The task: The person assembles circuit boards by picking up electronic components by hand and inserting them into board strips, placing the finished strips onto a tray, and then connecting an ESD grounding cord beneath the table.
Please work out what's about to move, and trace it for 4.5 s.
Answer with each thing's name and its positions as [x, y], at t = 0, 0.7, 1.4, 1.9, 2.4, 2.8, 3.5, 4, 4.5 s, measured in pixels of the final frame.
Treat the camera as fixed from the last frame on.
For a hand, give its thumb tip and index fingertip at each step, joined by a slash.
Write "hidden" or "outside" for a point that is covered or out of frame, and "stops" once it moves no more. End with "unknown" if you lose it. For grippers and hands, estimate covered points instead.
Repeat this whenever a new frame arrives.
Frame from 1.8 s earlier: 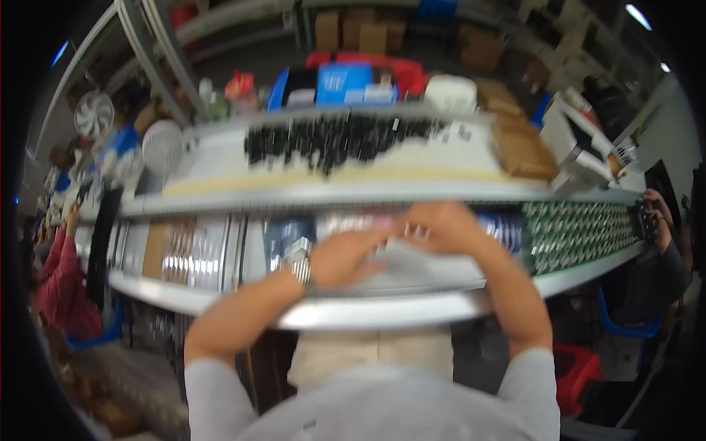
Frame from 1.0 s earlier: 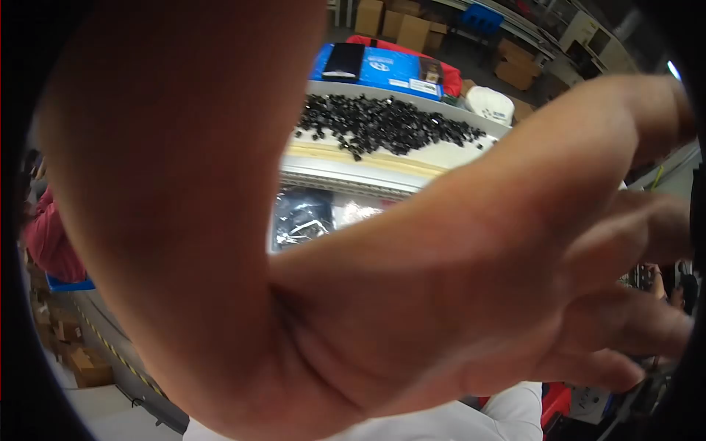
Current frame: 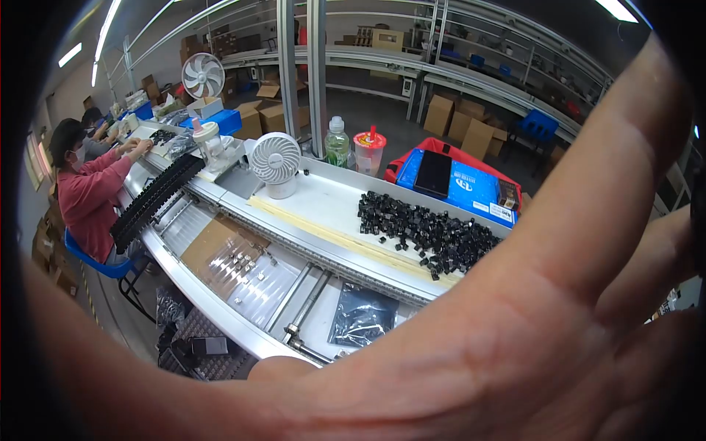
left hand: [515, 78]/[627, 128] outside/[641, 401] [446, 375]/[478, 353] [445, 371]/[475, 351] [452, 364]/[483, 345] [456, 375]/[490, 348] [450, 378]/[486, 356] [447, 373]/[479, 351] [447, 374]/[478, 353]
right hand: [462, 305]/[460, 290] [492, 353]/[491, 346] [484, 364]/[483, 358] [480, 362]/[483, 359] [485, 362]/[486, 358] [491, 359]/[492, 354] [484, 373]/[485, 365] [488, 363]/[486, 356] [484, 364]/[485, 355]

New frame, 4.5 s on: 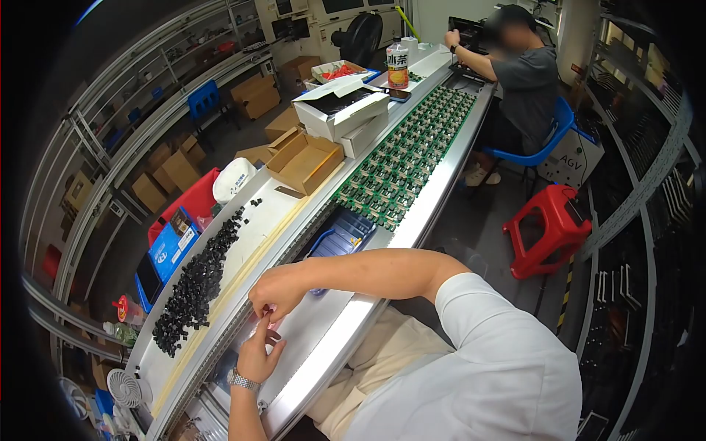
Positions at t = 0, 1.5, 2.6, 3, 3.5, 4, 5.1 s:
left hand: [281, 346]/[270, 316] [284, 348]/[276, 319] [244, 331]/[243, 324] [246, 335]/[245, 328] [259, 346]/[255, 338] [261, 343]/[254, 342] outside
right hand: [274, 320]/[270, 315] [282, 319]/[278, 317] [269, 306]/[265, 303] [272, 305]/[268, 302] [277, 305]/[274, 304] [298, 313]/[302, 312] [290, 320]/[287, 316]

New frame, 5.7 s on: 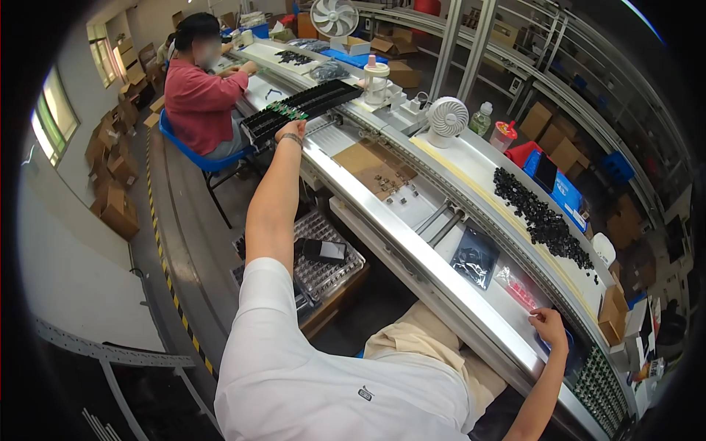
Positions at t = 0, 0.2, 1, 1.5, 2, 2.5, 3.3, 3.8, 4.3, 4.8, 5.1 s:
green circuit board strip: [287, 110] [287, 109] [439, 185] [532, 314] [534, 316] [535, 299] [529, 298] stops
left hand: [324, 109]/[327, 109] [322, 106]/[325, 105] [417, 216]/[418, 208] [497, 340]/[501, 335] [501, 345]/[503, 340] [509, 306]/[511, 299] [531, 239]/[529, 231] [531, 238]/[531, 231] [531, 239]/[532, 232] [530, 238]/[533, 235] [532, 240]/[535, 237]
right hand: [532, 321]/[533, 316] [532, 322]/[532, 317] [533, 307]/[531, 301] [540, 315]/[533, 316] [538, 317]/[535, 320] [541, 299]/[537, 303] [536, 299]/[530, 301] [536, 299]/[530, 302] [534, 302]/[528, 305] [596, 282]/[598, 279] [582, 274]/[583, 270]

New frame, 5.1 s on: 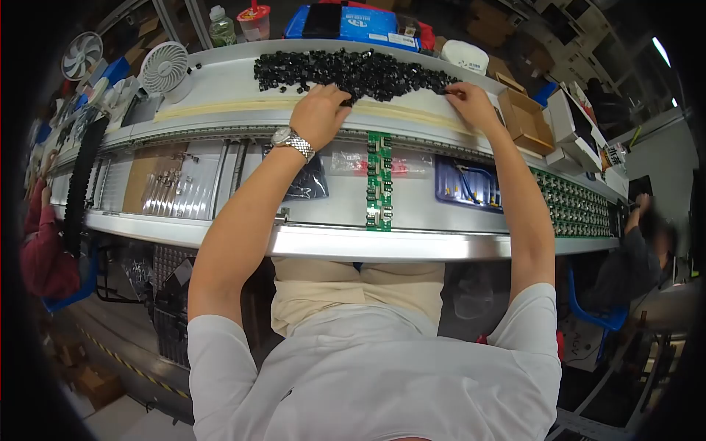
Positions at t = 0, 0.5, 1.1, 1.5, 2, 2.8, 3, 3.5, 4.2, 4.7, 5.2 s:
small black electronic component: hidden [351, 100] [371, 133] stops
small black electronic component: [447, 89] [443, 105] [420, 139] [421, 147] [421, 147] [389, 149] stops
small black electronic component: hidden hidden hidden hidden hidden hidden hidden hidden [347, 101] [383, 128] [374, 148]
left hand: [340, 106]/[344, 99] [344, 101]/[347, 95] [364, 133]/[368, 128] [366, 138]/[373, 133] [366, 139]/[373, 135] [338, 120]/[337, 116] [344, 114]/[345, 109] [341, 105]/[342, 102] [341, 105]/[345, 97] [375, 135]/[384, 122] [368, 153]/[378, 143]
right hand: [450, 98]/[449, 92] [447, 109]/[447, 104] [426, 143]/[421, 135] [424, 154]/[417, 145] [425, 152]/[420, 143] [400, 155]/[395, 149] [396, 156]/[391, 150] [394, 156]/[391, 150] [444, 117]/[447, 108] [427, 149]/[424, 137] [425, 153]/[422, 142]

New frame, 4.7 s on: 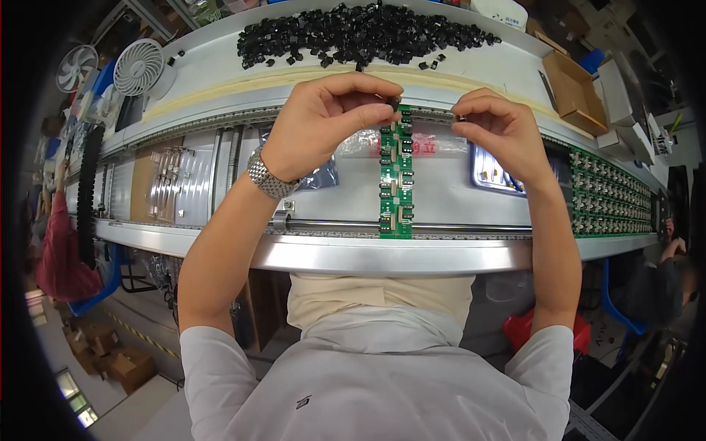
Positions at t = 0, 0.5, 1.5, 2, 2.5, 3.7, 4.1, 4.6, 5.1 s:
small black electronic component: [395, 103] [387, 128] [388, 131] [383, 139] stops
small black electronic component: [457, 117] [455, 122] [458, 116] [422, 148] [405, 161] stops
small black electronic component: hidden hidden hidden hidden hidden [390, 154] [389, 172] [389, 174] [383, 171]
left hand: [382, 116]/[394, 96] [378, 136]/[391, 122] [376, 127]/[388, 124] [354, 90]/[355, 91] [346, 73]/[350, 69] [374, 159]/[386, 149] [378, 176]/[387, 170] [379, 174]/[385, 167] [357, 93]/[355, 93]
right hand: [459, 130]/[455, 114] [457, 136]/[451, 120] [458, 129]/[454, 116] [431, 159]/[423, 150] [419, 167]/[409, 159] [452, 78]/[450, 69] [489, 101]/[485, 94] [481, 115]/[476, 106] [434, 195]/[428, 188]

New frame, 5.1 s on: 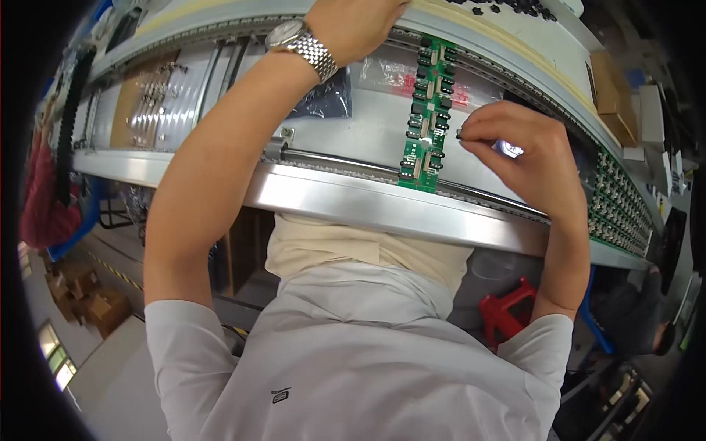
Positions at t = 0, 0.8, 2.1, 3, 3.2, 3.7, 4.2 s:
small black electronic component: [459, 133] [440, 141] stops
small black electronic component: hidden hidden hidden hidden [465, 155] [422, 180] [423, 179]
left hand: [397, 17]/[394, 18] [405, 3]/[399, 6] [405, 158]/[413, 147] [407, 140]/[419, 115] [385, 25]/[386, 17] [386, 17]/[387, 20] [414, 62]/[408, 60]
right hand: [474, 148]/[471, 138] [465, 137]/[462, 129] [510, 72]/[504, 64] [512, 84]/[503, 74] [481, 165]/[482, 158] [440, 190]/[435, 185] [444, 190]/[439, 186]

